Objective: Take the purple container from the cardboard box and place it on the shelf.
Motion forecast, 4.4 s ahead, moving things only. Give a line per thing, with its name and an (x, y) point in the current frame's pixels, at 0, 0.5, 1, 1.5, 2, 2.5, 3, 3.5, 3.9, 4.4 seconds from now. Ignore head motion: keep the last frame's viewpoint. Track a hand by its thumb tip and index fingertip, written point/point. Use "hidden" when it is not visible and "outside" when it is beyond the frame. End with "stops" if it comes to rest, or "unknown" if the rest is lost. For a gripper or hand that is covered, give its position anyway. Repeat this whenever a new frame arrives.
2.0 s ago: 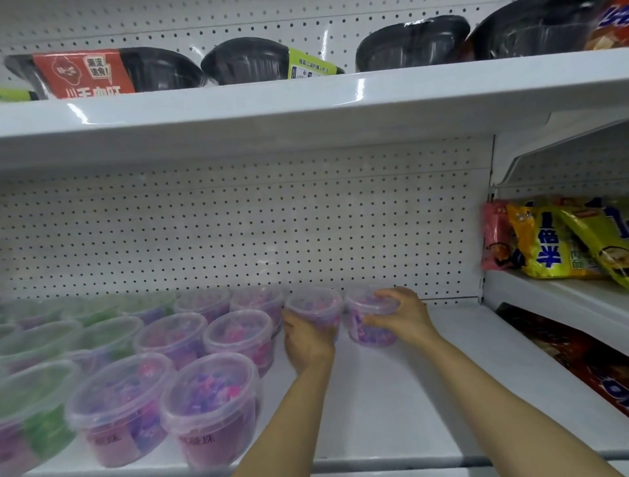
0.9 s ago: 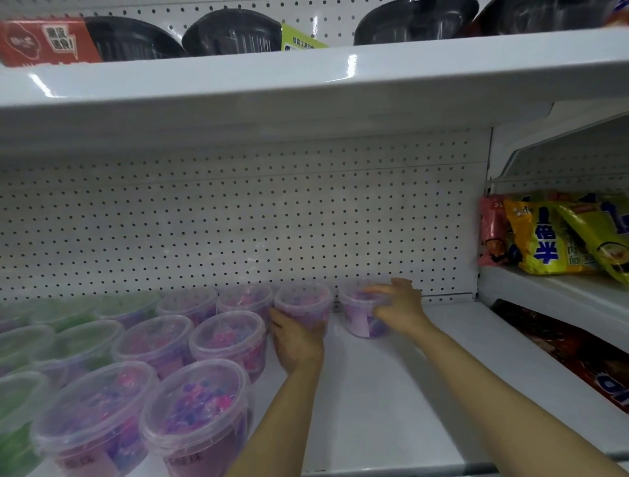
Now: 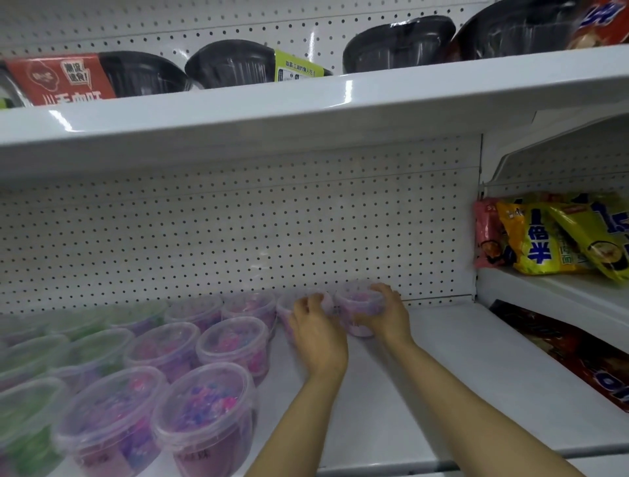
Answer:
left hand: (329, 317)/(320, 298) (333, 319)/(324, 299) (326, 327)/(281, 319) (321, 324)/(284, 323) (317, 323)/(283, 323) (318, 323)/(282, 319) (337, 338)/(283, 314) (340, 386)/(322, 307) (317, 372)/(316, 285) (278, 389)/(290, 298)
right hand: (351, 312)/(363, 292) (372, 311)/(379, 304) (353, 312)/(373, 300) (366, 317)/(376, 302) (364, 316)/(374, 301) (361, 316)/(370, 299) (369, 328)/(385, 284) (381, 366)/(387, 295) (374, 366)/(387, 285) (330, 403)/(364, 312)

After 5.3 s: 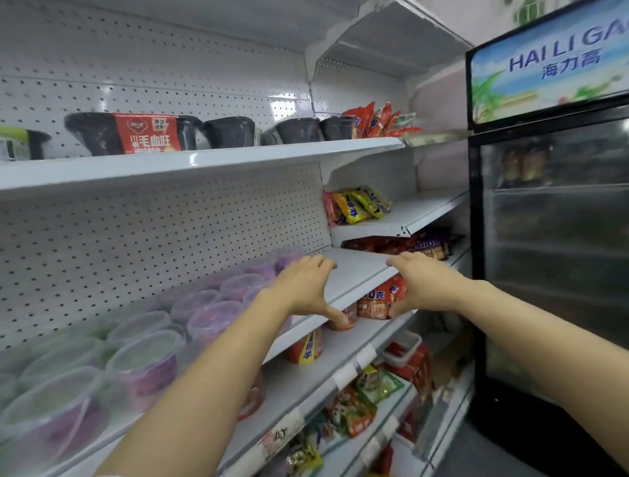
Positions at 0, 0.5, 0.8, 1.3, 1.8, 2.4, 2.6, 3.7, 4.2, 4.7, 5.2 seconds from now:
left hand: (349, 321)/(334, 263) (300, 392)/(307, 309) outside/(281, 362) outside unknown
right hand: (384, 312)/(384, 258) (349, 389)/(368, 301) outside/(374, 407) unknown

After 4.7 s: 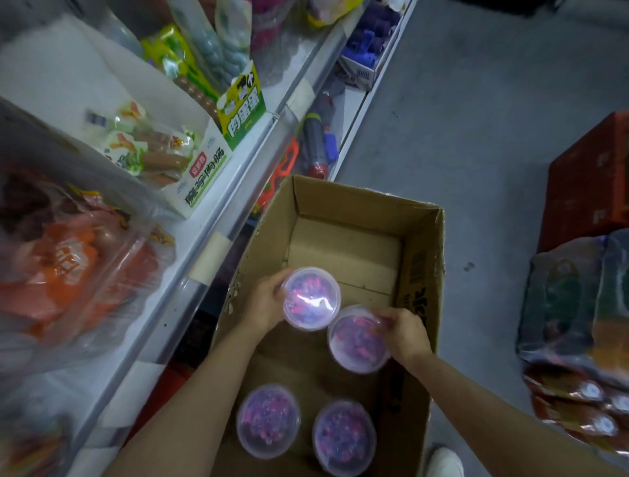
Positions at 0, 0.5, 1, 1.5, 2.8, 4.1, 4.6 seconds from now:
clear tub of purple and pink pods: (311, 298) (345, 194) hidden hidden outside outside outside
clear tub of purple and pink pods: (359, 339) (431, 241) outside hidden outside outside outside
left hand: (291, 290)/(299, 270) (305, 203)/(298, 164) outside unknown
right hand: (375, 324)/(366, 311) (473, 228)/(461, 204) outside unknown

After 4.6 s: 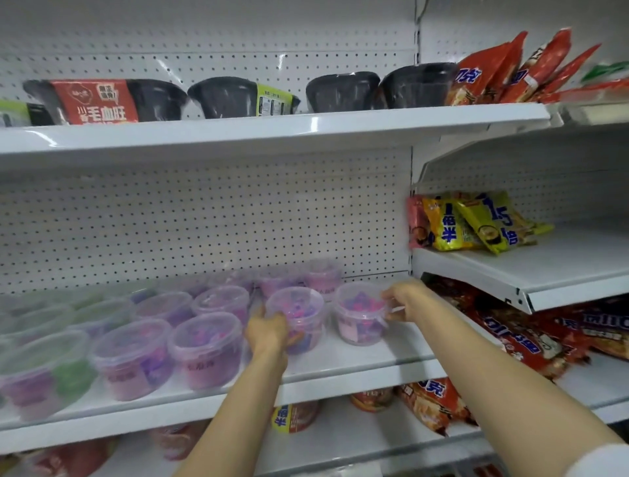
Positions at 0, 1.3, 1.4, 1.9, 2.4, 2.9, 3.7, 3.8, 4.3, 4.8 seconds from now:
clear tub of purple and pink pods: (296, 318) (297, 318) (294, 317) (279, 309) (281, 307) (279, 307) (278, 306) (278, 307) (284, 303) (284, 303)
clear tub of purple and pink pods: (361, 313) (346, 309) (345, 308) (339, 303) (342, 301) (331, 301) stops
left hand: (278, 318)/(270, 304) (315, 303)/(285, 304) (308, 307)/(286, 297) (259, 301)/(278, 299) (284, 308)/(292, 290) (274, 303)/(282, 287) (273, 302)/(282, 285) (272, 303)/(282, 287) (277, 316)/(276, 270) (287, 346)/(287, 282)
right hand: (383, 299)/(382, 299) (337, 312)/(346, 294) (338, 313)/(345, 295) (346, 305)/(345, 291) (336, 306)/(345, 286) (327, 305)/(334, 284) (335, 306)/(339, 284) (336, 307)/(339, 284) (332, 310)/(339, 269) (344, 330)/(356, 269)

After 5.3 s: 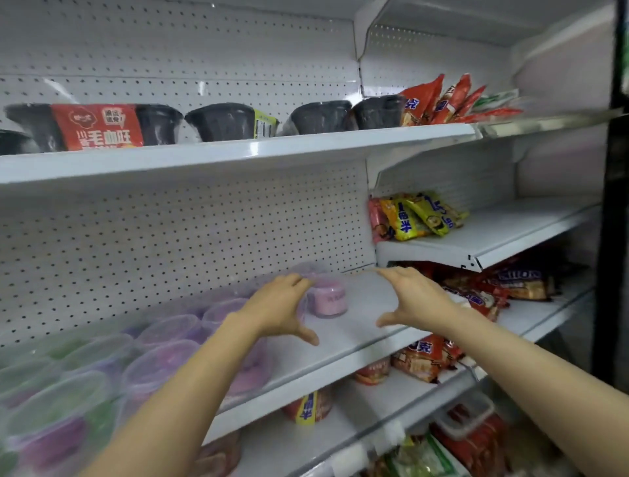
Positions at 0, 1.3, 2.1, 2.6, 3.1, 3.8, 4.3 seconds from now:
left hand: (319, 341)/(316, 277) outside/(271, 467) unknown
right hand: (373, 323)/(374, 265) outside unknown

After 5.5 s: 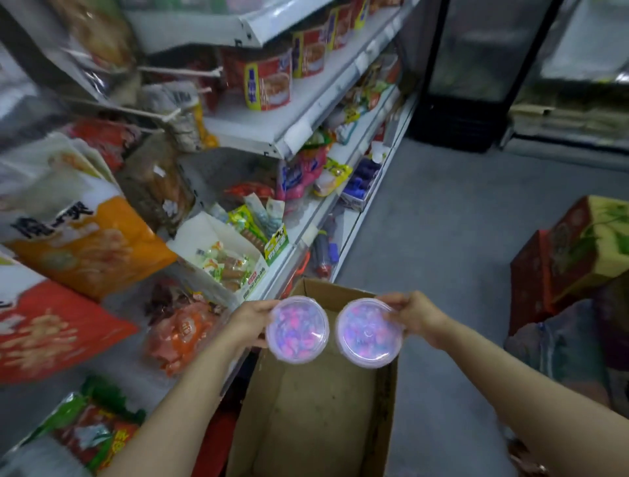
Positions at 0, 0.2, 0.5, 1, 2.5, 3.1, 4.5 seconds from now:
clear tub of purple and pink pods: (297, 329) (313, 285) (359, 224) (464, 121) outside outside outside
clear tub of purple and pink pods: (369, 332) (392, 289) (458, 226) (620, 108) outside outside outside
left hand: (279, 315)/(287, 308) (285, 275)/(294, 263) (327, 215)/(336, 204) (414, 123)/(422, 116) outside outside outside
right hand: (387, 317)/(374, 307) (413, 275)/(399, 263) (477, 214)/(459, 198) outside/(615, 101) outside outside outside

